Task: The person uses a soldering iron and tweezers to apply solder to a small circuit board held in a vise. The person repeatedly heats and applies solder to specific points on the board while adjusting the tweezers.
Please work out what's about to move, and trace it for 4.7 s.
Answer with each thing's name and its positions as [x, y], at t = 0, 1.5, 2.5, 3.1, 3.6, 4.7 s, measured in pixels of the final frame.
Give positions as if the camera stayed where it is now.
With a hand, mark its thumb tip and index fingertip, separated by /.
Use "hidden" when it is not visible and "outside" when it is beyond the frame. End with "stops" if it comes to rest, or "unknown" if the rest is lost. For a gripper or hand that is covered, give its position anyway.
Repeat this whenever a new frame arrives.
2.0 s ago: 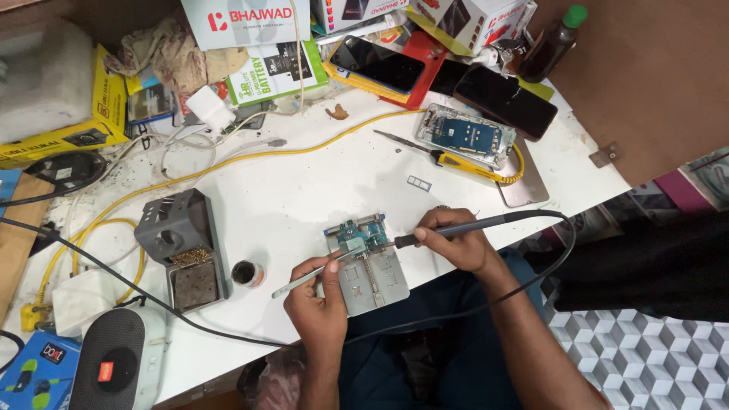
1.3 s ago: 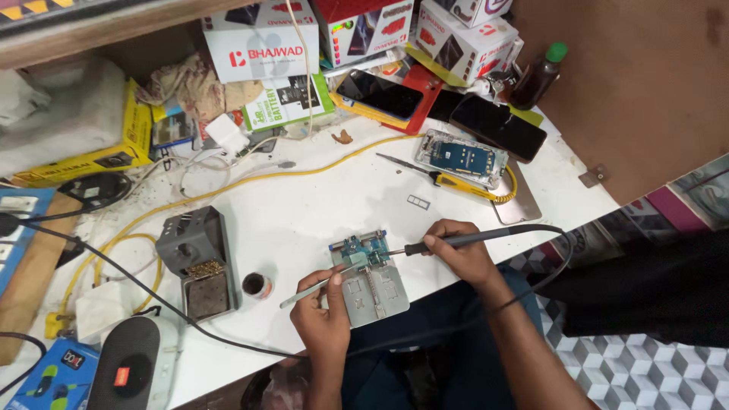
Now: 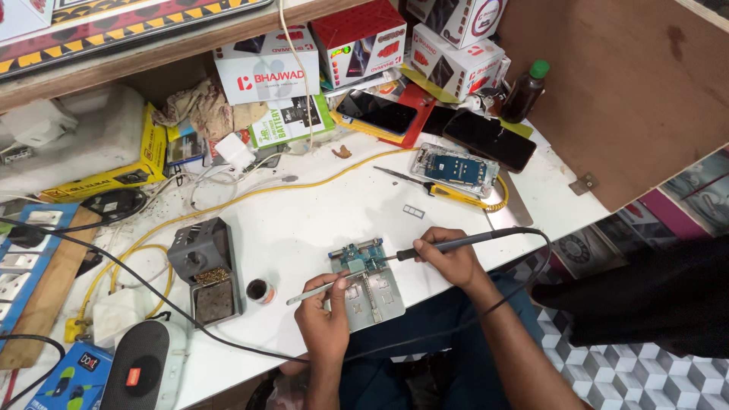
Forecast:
metal tweezers: [321, 288] [321, 288] [320, 289] [314, 288] [315, 285] [289, 297]
left hand: [341, 280]/[338, 277] [341, 279]/[337, 277] [340, 281]/[337, 278] [327, 282]/[324, 276] [324, 282]/[324, 276] [307, 290]/[307, 285]
right hand: [416, 244]/[421, 256] [415, 244]/[420, 255] [414, 245]/[418, 255] [439, 227]/[435, 234] [441, 226]/[427, 227] [441, 241]/[435, 234]

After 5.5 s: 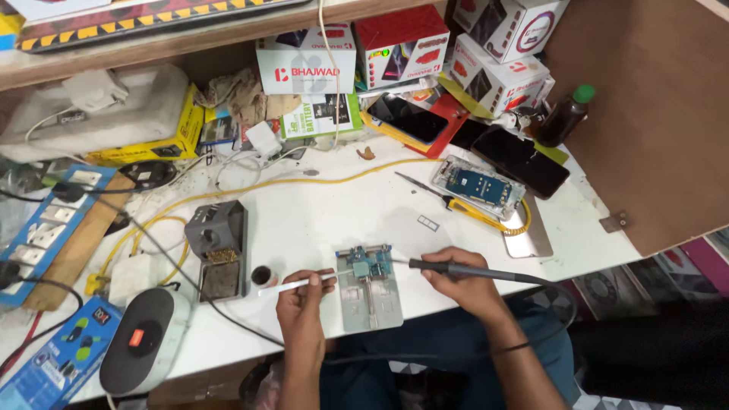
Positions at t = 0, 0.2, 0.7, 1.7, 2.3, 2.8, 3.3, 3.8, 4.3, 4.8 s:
grey corded soldering iron: [453, 269] [448, 277] [445, 279] stops
metal tweezers: [300, 284] [305, 272] [309, 276] stops
left hand: [315, 275]/[318, 271] [328, 269]/[327, 266] stops
right hand: [425, 274]/[423, 261] [420, 282]/[421, 272] [417, 281]/[420, 274] [415, 283]/[418, 275] [416, 281]/[418, 272] [415, 283]/[416, 274] [413, 284]/[413, 272] stops

